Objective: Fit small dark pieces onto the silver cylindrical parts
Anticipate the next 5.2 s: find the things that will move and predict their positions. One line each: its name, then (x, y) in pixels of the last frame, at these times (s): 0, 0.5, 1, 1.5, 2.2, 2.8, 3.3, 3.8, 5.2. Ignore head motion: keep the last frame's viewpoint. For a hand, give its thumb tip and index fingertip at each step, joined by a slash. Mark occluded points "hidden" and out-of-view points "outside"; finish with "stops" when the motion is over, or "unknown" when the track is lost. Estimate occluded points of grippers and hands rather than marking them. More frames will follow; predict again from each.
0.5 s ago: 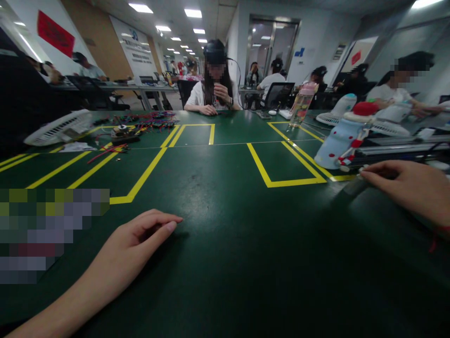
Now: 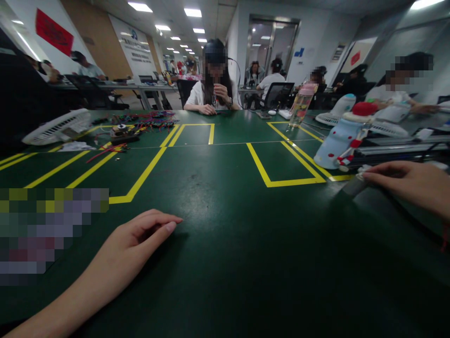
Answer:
silver cylindrical motor: (356, 185) (356, 185) (357, 184) (241, 236) (253, 231) (357, 183) (360, 182) (360, 182) (347, 182)
small dark ring-shaped piece: hidden hidden hidden (243, 226) (236, 224) (241, 243) hidden hidden hidden
left hand: (177, 223)/(181, 223) (177, 224)/(180, 224) (178, 223)/(182, 224) (178, 225)/(180, 224) (235, 226)/(239, 224) (168, 214)/(172, 214) (165, 213)/(169, 216) (165, 214)/(171, 219) (168, 215)/(174, 222)
right hand: (365, 175)/(373, 175) (365, 174)/(374, 176) (355, 183)/(369, 175) (246, 251)/(239, 226) (253, 249)/(246, 225) (347, 183)/(358, 178) (245, 249)/(240, 237) unknown

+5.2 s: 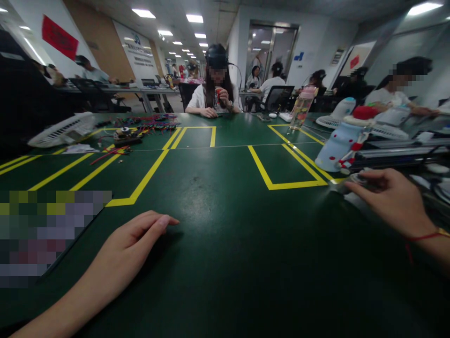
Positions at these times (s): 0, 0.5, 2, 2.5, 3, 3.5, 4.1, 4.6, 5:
silver cylindrical motor: (349, 185) (247, 235) (352, 184) (352, 184) (352, 184) (352, 184) (342, 184) (247, 236) (248, 237)
small dark ring-shaped piece: hidden (248, 229) (242, 244) hidden hidden hidden hidden (247, 229) (246, 234)
left hand: (173, 218)/(177, 225) (187, 218)/(190, 218) (181, 217)/(182, 222) (184, 217)/(184, 223) (182, 218)/(182, 225) (183, 219)/(184, 225) (184, 220)/(184, 227) (189, 221)/(189, 225) (250, 229)/(254, 230)
right hand: (345, 186)/(357, 179) (248, 256)/(245, 223) (277, 230)/(274, 204) (351, 174)/(351, 175) (366, 174)/(369, 173) (363, 176)/(362, 173) (336, 190)/(351, 178) (253, 256)/(248, 231) (250, 258)/(249, 218)

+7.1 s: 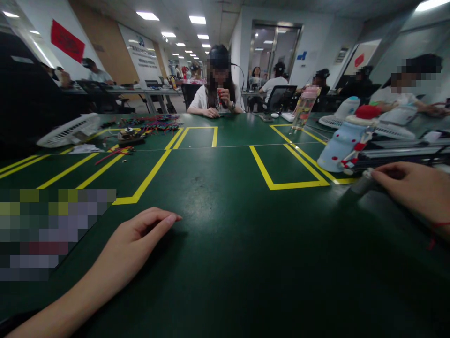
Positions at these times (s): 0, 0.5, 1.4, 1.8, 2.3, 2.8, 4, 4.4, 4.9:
silver cylindrical motor: (362, 184) (362, 184) (364, 182) (261, 226) (248, 235) (255, 233) (360, 183) stops
small dark ring-shaped piece: hidden hidden hidden hidden (247, 229) (238, 229) hidden hidden hidden
left hand: (177, 218)/(178, 222) (177, 218)/(179, 222) (177, 219)/(180, 224) (179, 220)/(181, 224) (237, 236)/(244, 226) (238, 231)/(242, 232) (172, 222)/(172, 223) stops
right hand: (371, 175)/(376, 175) (374, 174)/(380, 175) (358, 183)/(376, 178) (272, 238)/(268, 219) (252, 255)/(247, 226) (254, 250)/(247, 224) (246, 253)/(235, 240) (363, 175)/(361, 175) (372, 171)/(372, 171)

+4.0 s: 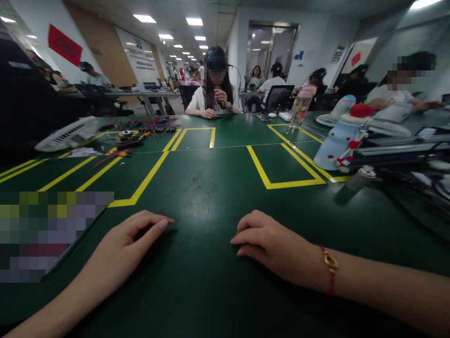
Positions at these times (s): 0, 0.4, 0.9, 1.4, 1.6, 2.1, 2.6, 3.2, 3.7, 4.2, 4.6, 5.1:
silver cylindrical motor: (360, 180) (360, 180) (360, 180) (360, 180) (360, 180) (355, 179) (245, 234) (246, 235) (292, 198) (363, 182) stops
small dark ring-shaped piece: hidden hidden hidden hidden hidden hidden (248, 228) (240, 224) (237, 246) (237, 246) hidden hidden
left hand: (169, 222)/(170, 224) (168, 220)/(169, 223) (168, 222)/(170, 225) (169, 222)/(171, 225) (169, 222)/(171, 225) (170, 222)/(171, 226) (169, 223)/(171, 225) (238, 226)/(240, 228) (221, 237)/(226, 227) (165, 213)/(169, 214) (170, 215)/(174, 218) (171, 217)/(175, 221)
right hand: (243, 251)/(232, 239) (358, 172)/(356, 173) (366, 168)/(367, 168) (361, 170)/(363, 168) (363, 170)/(367, 170) (352, 180)/(366, 172) (253, 253)/(250, 229) (248, 255)/(244, 220) (290, 206)/(291, 188) (341, 183)/(366, 165) (239, 251)/(237, 238) (370, 169)/(379, 170)

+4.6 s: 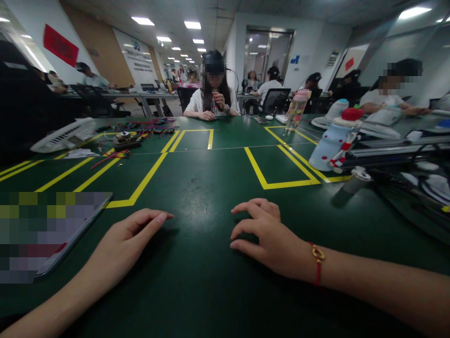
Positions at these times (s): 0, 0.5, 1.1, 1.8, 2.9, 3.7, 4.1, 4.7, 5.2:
silver cylindrical motor: (356, 182) (356, 182) (356, 182) (353, 181) (243, 232) (342, 183) (354, 184) stops
small dark ring-shaped piece: hidden hidden hidden hidden (236, 216) (238, 244) stops
left hand: (170, 214)/(173, 218) (171, 217)/(174, 221) (170, 218)/(175, 223) (173, 219)/(176, 223) (233, 219)/(236, 219) (175, 221)/(179, 217) (176, 221)/(178, 223) (180, 226)/(181, 229) (179, 227)/(180, 230)
right hand: (236, 248)/(235, 236) (361, 170)/(369, 171) (360, 170)/(369, 174) (347, 188)/(364, 175) (246, 251)/(239, 219) (329, 186)/(342, 173) (303, 202)/(309, 176) (279, 228)/(267, 211) (262, 235)/(252, 227)

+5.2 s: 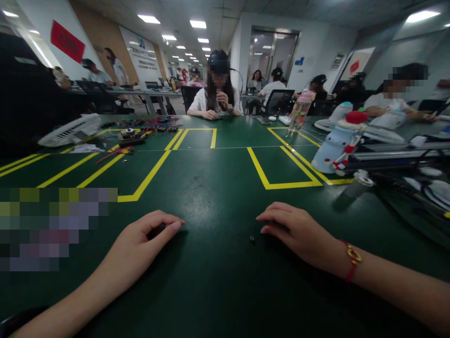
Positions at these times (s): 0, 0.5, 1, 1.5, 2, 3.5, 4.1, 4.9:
silver cylindrical motor: (358, 187) (358, 187) (358, 187) (358, 187) (358, 187) (246, 230) (310, 186) (352, 185)
left hand: (183, 223)/(183, 226) (184, 224)/(183, 226) (184, 225)/(184, 227) (183, 226)/(184, 228) (183, 226)/(184, 228) (244, 223)/(246, 226) (205, 225)/(207, 214) (175, 217)/(179, 219)
right hand: (263, 234)/(254, 226) (271, 222)/(264, 221) (363, 176)/(369, 177) (366, 173)/(372, 176) (363, 176)/(370, 178) (246, 253)/(244, 211) (304, 194)/(307, 181) (244, 233)/(244, 229)

